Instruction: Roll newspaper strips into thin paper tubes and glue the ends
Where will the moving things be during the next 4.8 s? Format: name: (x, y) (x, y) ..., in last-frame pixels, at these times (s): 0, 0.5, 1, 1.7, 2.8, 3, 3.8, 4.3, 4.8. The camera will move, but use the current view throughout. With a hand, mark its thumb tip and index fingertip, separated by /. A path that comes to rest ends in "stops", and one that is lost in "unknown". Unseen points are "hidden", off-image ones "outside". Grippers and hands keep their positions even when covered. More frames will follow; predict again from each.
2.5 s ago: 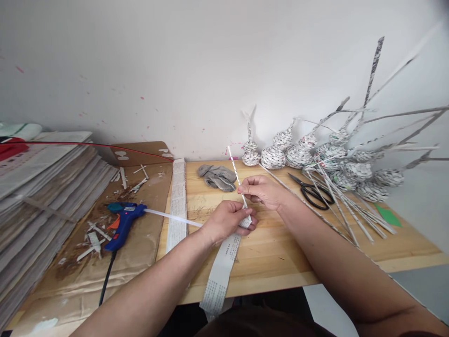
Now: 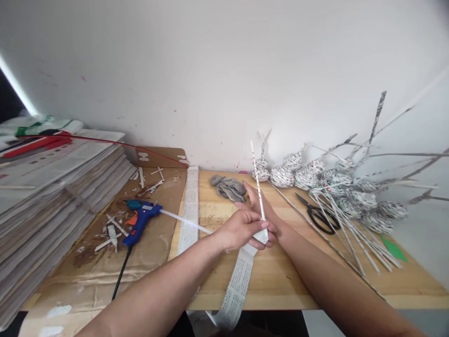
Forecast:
left hand: (275, 224)/(277, 232) (271, 221)/(272, 230) (268, 219)/(268, 226) (268, 221)/(265, 232) (270, 226)/(269, 235) stops
right hand: (239, 204)/(242, 183) (227, 179)/(234, 187) (251, 181)/(249, 181) (256, 199)/(250, 204) (255, 202)/(255, 206) (256, 201)/(254, 205) (256, 202)/(252, 207) (258, 201)/(258, 208) (258, 203)/(253, 208)

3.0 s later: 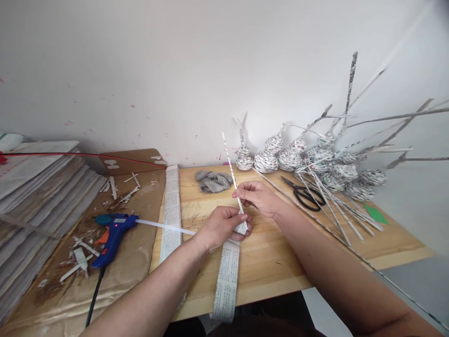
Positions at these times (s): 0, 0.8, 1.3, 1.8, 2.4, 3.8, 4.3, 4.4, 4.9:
newspaper strip with rolled tube end: (242, 227) (242, 227) (243, 229) (242, 228) (243, 229) (245, 235) (246, 235) stops
left hand: (252, 216)/(254, 225) (253, 215)/(253, 223) (253, 217)/(254, 225) (252, 216)/(252, 225) (253, 217)/(254, 228) (258, 223)/(258, 233) (257, 223)/(259, 230) (258, 226)/(260, 234) (259, 227)/(259, 235)
right hand: (236, 192)/(235, 197) (236, 194)/(233, 200) (238, 193)/(239, 199) (237, 194)/(234, 200) (238, 191)/(236, 197) (241, 179)/(247, 192) (247, 176)/(245, 185) (247, 177)/(242, 186) (243, 182)/(246, 190)

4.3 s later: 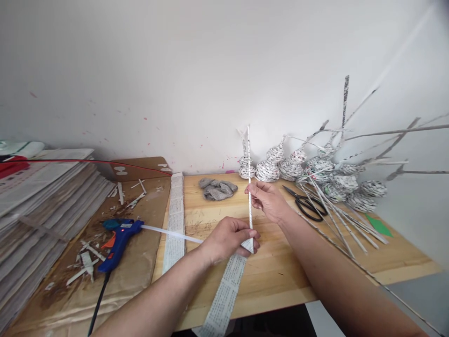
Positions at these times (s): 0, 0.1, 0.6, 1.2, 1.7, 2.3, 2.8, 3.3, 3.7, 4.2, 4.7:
newspaper strip with rolled tube end: (248, 243) (250, 245) (250, 246) (250, 247) (249, 245) (250, 245) (250, 246) (249, 238) (234, 215) (233, 214) (232, 212)
left hand: (259, 231)/(261, 239) (260, 234)/(262, 242) (261, 235)/(262, 243) (261, 236)/(262, 244) (261, 234)/(262, 242) (260, 233)/(262, 241) (260, 235)/(262, 242) (258, 227)/(258, 236) (237, 201)/(241, 205) (234, 198)/(236, 201) (232, 198)/(235, 197)
right hand: (250, 185)/(247, 193) (249, 186)/(245, 195) (245, 190)/(249, 198) (248, 189)/(247, 197) (249, 187)/(245, 196) (248, 189)/(244, 198) (244, 198)/(245, 204) (248, 188)/(242, 196) (239, 198)/(234, 203) (234, 208)/(234, 206) (232, 202)/(233, 207)

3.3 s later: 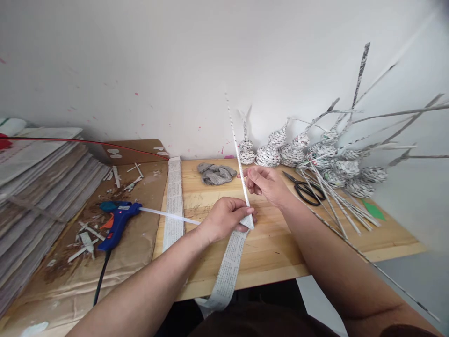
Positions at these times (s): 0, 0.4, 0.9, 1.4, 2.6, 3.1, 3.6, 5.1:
newspaper strip with rolled tube end: (248, 220) (234, 198) (232, 197) (231, 195) (231, 194) (231, 196) (230, 195) (226, 196)
left hand: (257, 210)/(257, 218) (237, 184)/(241, 188) (234, 181)/(236, 185) (232, 181)/(234, 180) (231, 185)/(230, 187) (230, 186)/(230, 189) (229, 184)/(229, 188) (228, 180)/(225, 189)
right hand: (248, 170)/(243, 179) (239, 181)/(234, 187) (233, 191)/(233, 190) (232, 185)/(232, 190) (232, 186)/(232, 188) (232, 188)/(231, 189) (232, 188)/(227, 184) (233, 192)/(225, 190)

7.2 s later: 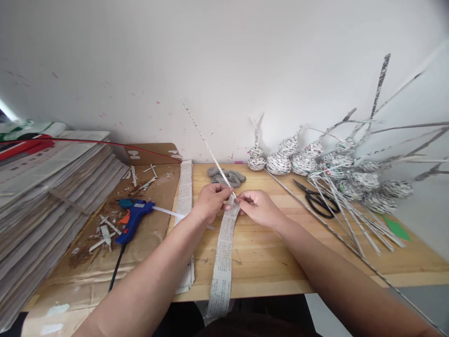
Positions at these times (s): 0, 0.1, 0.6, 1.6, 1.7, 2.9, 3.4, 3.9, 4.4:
newspaper strip with rolled tube end: (233, 205) (233, 205) (232, 207) (247, 216) (247, 216) (248, 217) (246, 215) (241, 212) (240, 208)
left hand: (237, 188)/(233, 193) (237, 188)/(233, 193) (238, 188)/(233, 192) (257, 211)/(254, 209) (256, 210)/(254, 209) (256, 210)/(255, 210) (254, 206)/(251, 206) (249, 199)/(246, 203) (246, 195)/(241, 200)
right hand: (235, 201)/(235, 207) (237, 201)/(237, 210) (240, 206)/(242, 214) (246, 199)/(247, 203) (246, 199)/(249, 202) (246, 200)/(250, 202) (247, 192)/(248, 199) (245, 210)/(247, 210) (241, 203)/(244, 208)

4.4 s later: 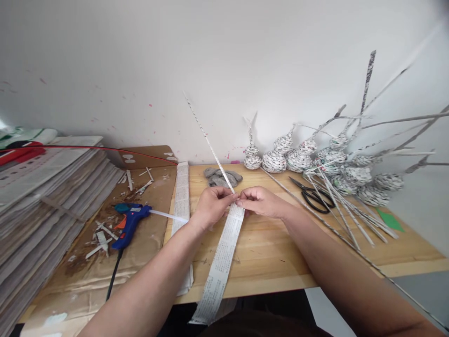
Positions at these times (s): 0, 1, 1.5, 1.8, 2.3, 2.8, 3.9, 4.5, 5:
newspaper strip with rolled tube end: (236, 208) (242, 212) (242, 215) (244, 217) (245, 217) (245, 218) (239, 214) stops
left hand: (242, 194)/(237, 200) (250, 207)/(247, 207) (250, 209)/(249, 208) (253, 211)/(253, 210) (253, 211)/(255, 212) (254, 213)/(256, 211) (249, 204)/(248, 206) (244, 201)/(243, 202) (240, 194)/(243, 191)
right hand: (237, 203)/(241, 207) (242, 200)/(236, 201) (241, 197)/(242, 201) (241, 198)/(245, 201) (242, 201)/(245, 203) (243, 203)/(246, 204) (244, 208)/(244, 198) (239, 211)/(239, 200) (239, 211)/(236, 199)

